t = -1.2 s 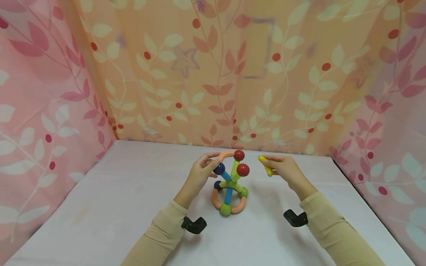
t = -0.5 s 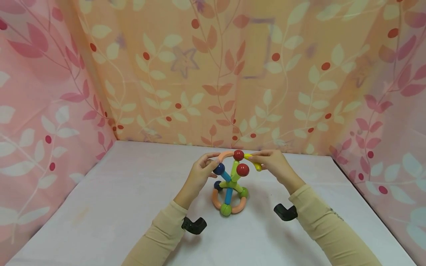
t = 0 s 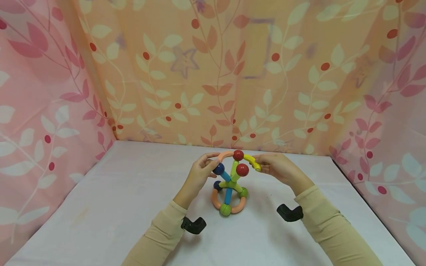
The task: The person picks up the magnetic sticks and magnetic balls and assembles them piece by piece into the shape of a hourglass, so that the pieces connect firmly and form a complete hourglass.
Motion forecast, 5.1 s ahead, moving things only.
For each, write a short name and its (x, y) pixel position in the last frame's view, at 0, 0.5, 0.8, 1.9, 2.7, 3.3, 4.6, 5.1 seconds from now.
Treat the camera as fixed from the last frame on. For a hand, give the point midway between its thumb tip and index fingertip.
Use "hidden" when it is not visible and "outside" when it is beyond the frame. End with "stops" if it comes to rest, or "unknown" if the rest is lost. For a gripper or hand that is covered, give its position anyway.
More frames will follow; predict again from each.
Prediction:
yellow curved magnetic stick: (252, 161) (251, 160) (250, 160) (245, 160) (246, 160) (248, 160) (244, 155) (243, 154)
right hand: (253, 160) (254, 160) (252, 160) (248, 160) (247, 160) (249, 161) (242, 184) (297, 186)

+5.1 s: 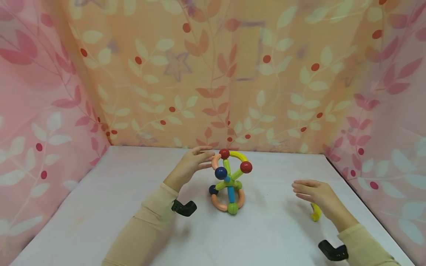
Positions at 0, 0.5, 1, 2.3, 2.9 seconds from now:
yellow curved magnetic stick: (316, 212) (315, 211) (293, 206) (242, 183) (241, 179)
left hand: (212, 152) (218, 147) (220, 150) stops
right hand: (293, 185) (317, 209) (293, 203) (241, 181) (241, 177)

